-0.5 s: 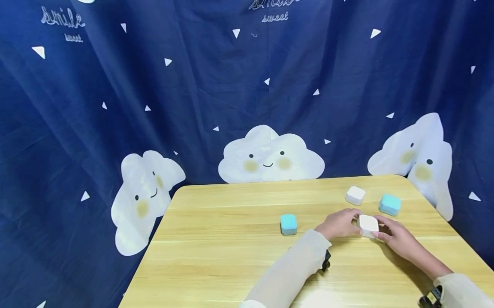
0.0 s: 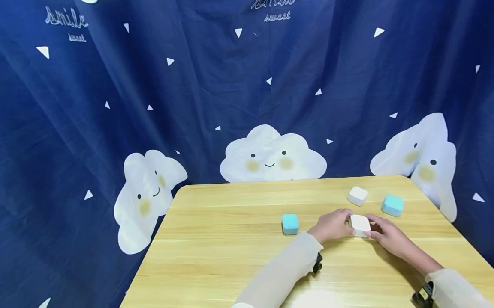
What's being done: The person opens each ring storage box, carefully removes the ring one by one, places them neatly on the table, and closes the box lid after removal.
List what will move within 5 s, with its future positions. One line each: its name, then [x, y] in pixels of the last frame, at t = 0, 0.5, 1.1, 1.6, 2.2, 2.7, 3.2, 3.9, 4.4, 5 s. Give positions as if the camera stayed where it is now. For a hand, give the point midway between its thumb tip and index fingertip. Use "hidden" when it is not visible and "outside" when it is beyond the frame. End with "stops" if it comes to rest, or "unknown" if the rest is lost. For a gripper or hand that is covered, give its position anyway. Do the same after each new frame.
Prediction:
white ring box: [360, 225] [349, 224] [340, 223] [333, 223] stops
left hand: [355, 227] [345, 226] [336, 224] [327, 225] stops
right hand: [363, 225] [354, 223] [344, 222] [336, 222] [334, 221] [334, 221] [333, 221] [333, 221] [333, 218] [334, 215]

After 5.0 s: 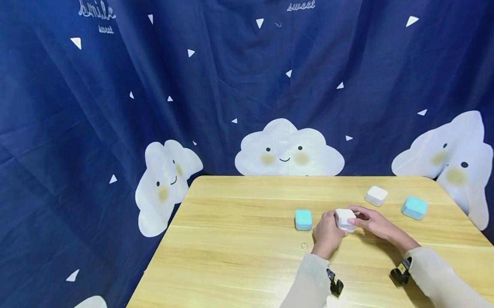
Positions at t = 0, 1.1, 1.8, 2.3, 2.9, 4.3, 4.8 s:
right hand: [350, 214] [349, 206] [359, 209] [353, 220] [348, 222] stops

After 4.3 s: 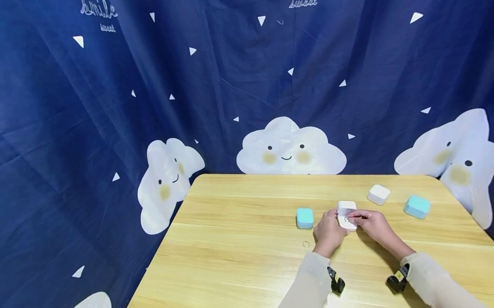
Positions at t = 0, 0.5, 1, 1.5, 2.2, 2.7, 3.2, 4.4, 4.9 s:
thin metal ring: [347, 220] [348, 219] [348, 219] [355, 225] [354, 244] [354, 248] stops
right hand: [351, 219] [350, 218] [351, 218] [358, 225] [356, 244] [354, 247] [353, 246] [356, 229] [360, 210]

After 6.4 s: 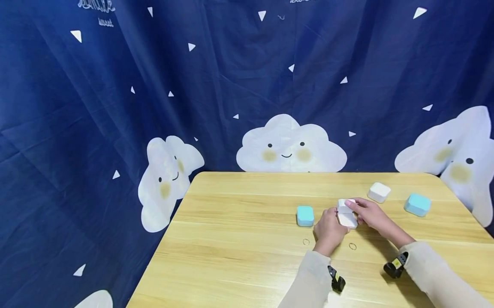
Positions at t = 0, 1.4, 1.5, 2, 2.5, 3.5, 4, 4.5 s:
left hand: [345, 221] [344, 221] [344, 221] [344, 222] [344, 221] [346, 220] [346, 214] [346, 202]
right hand: [347, 202] [348, 208] [348, 209] [349, 214] [349, 216] [350, 215] [359, 205] [375, 193]

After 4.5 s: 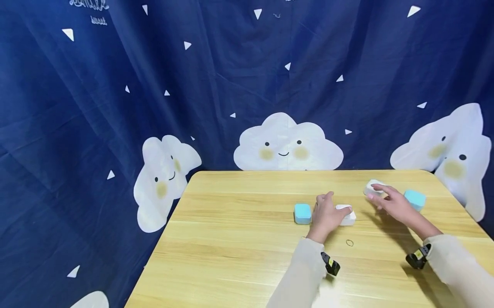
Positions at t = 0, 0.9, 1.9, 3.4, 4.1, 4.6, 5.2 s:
white ring box: [374, 189] [374, 190] [370, 196] [378, 213] [384, 215] [381, 215] [378, 216]
left hand: [342, 199] [359, 189] [361, 197] [374, 216] [387, 211] [381, 217] [370, 220]
right hand: [371, 190] [376, 184] [372, 194] [379, 210] [384, 212] stops

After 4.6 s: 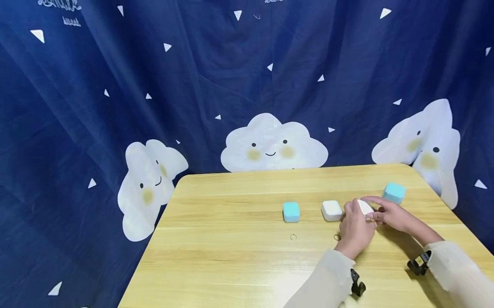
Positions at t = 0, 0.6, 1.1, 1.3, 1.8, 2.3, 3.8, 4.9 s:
left hand: [365, 211] [355, 214] stops
right hand: [366, 207] [366, 207] [366, 210] [367, 210] [368, 209] [368, 206] [365, 195] [373, 197]

